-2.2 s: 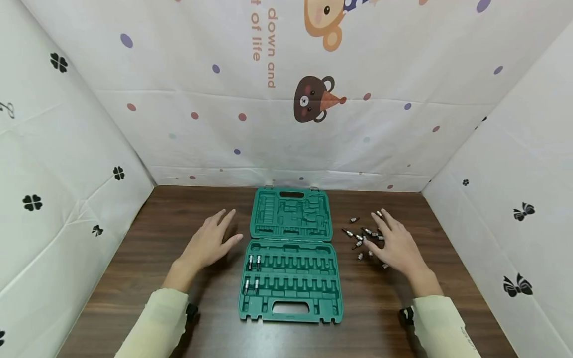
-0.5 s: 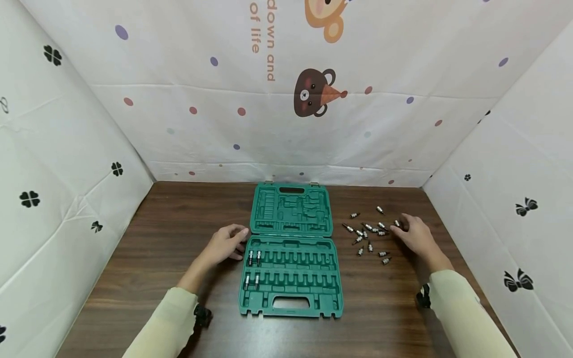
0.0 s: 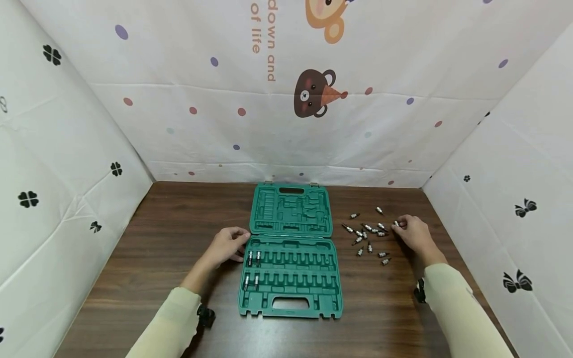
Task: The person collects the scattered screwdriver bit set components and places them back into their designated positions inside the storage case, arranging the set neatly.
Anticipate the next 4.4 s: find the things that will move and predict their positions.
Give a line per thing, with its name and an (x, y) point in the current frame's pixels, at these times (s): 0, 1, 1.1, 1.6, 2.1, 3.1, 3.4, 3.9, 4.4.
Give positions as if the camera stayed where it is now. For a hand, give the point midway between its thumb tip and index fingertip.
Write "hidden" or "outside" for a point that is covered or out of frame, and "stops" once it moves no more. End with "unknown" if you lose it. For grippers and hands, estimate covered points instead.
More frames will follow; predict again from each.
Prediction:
silver and black bit socket: (397, 224) (398, 223) (398, 223) (399, 227) (392, 229) (353, 223) (342, 230) (319, 241) (297, 250)
right hand: (400, 225) (401, 225) (401, 224) (403, 228) (395, 227) (356, 224) (344, 229) (320, 238) (298, 250)

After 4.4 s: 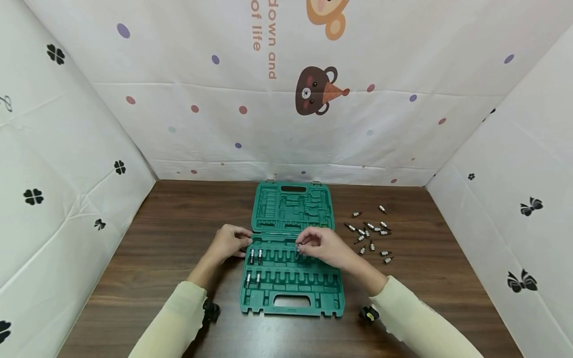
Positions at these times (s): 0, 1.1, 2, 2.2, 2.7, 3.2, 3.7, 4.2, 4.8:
silver and black bit socket: (298, 249) (271, 270) (268, 276) stops
right hand: (299, 248) (272, 276) (267, 280) (266, 279) (265, 275) stops

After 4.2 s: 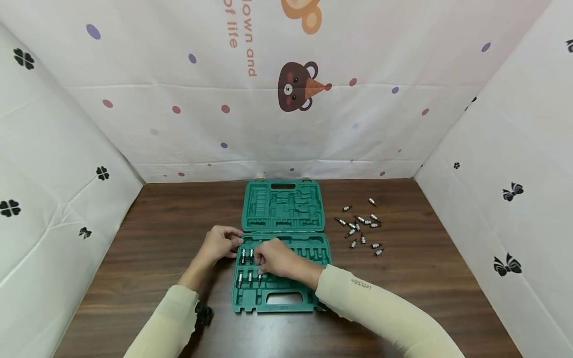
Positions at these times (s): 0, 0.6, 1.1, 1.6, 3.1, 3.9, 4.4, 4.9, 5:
right hand: (258, 274) (259, 272) (281, 263) (304, 253) (364, 238) (377, 250) (379, 257) stops

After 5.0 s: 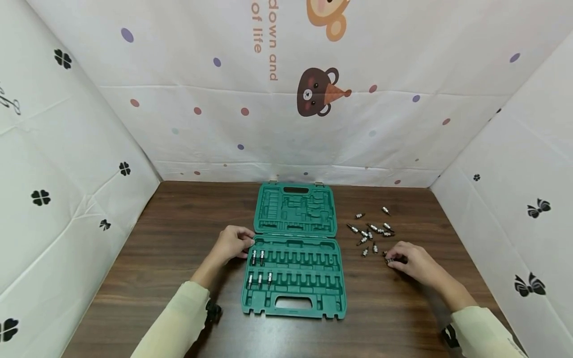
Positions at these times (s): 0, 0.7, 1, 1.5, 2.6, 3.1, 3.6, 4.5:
silver and black bit socket: (390, 261) (386, 256) (382, 254) (373, 251) (330, 255) (309, 260) (293, 267) (280, 276)
right hand: (392, 265) (390, 260) (387, 258) (376, 255) (333, 257) (311, 262) (293, 270) (279, 282)

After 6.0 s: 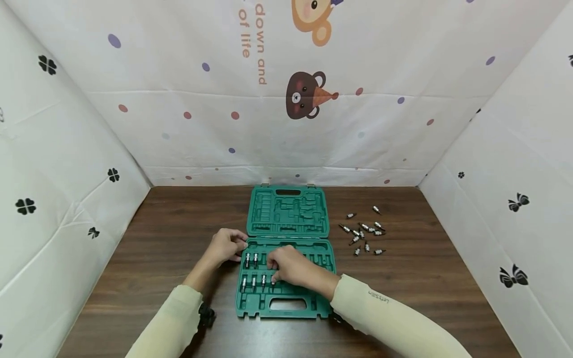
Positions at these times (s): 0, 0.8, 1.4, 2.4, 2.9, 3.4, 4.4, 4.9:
right hand: (270, 280) (270, 280) (291, 270) (343, 248) (365, 248) (376, 252) stops

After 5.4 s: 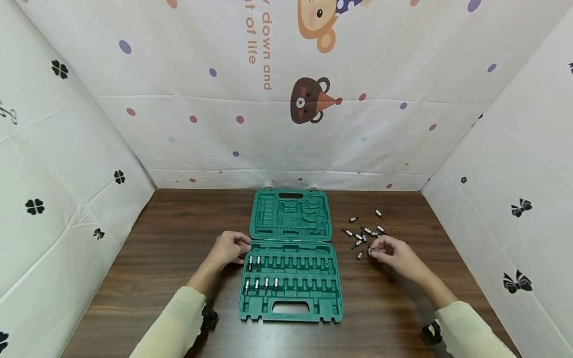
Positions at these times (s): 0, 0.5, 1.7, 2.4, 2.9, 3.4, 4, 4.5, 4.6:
silver and black bit socket: (372, 252) (359, 252) (319, 266) (295, 272) (288, 278) (286, 282) stops
right hand: (375, 254) (363, 252) (319, 270) (296, 275) (289, 284) (285, 288) (282, 282) stops

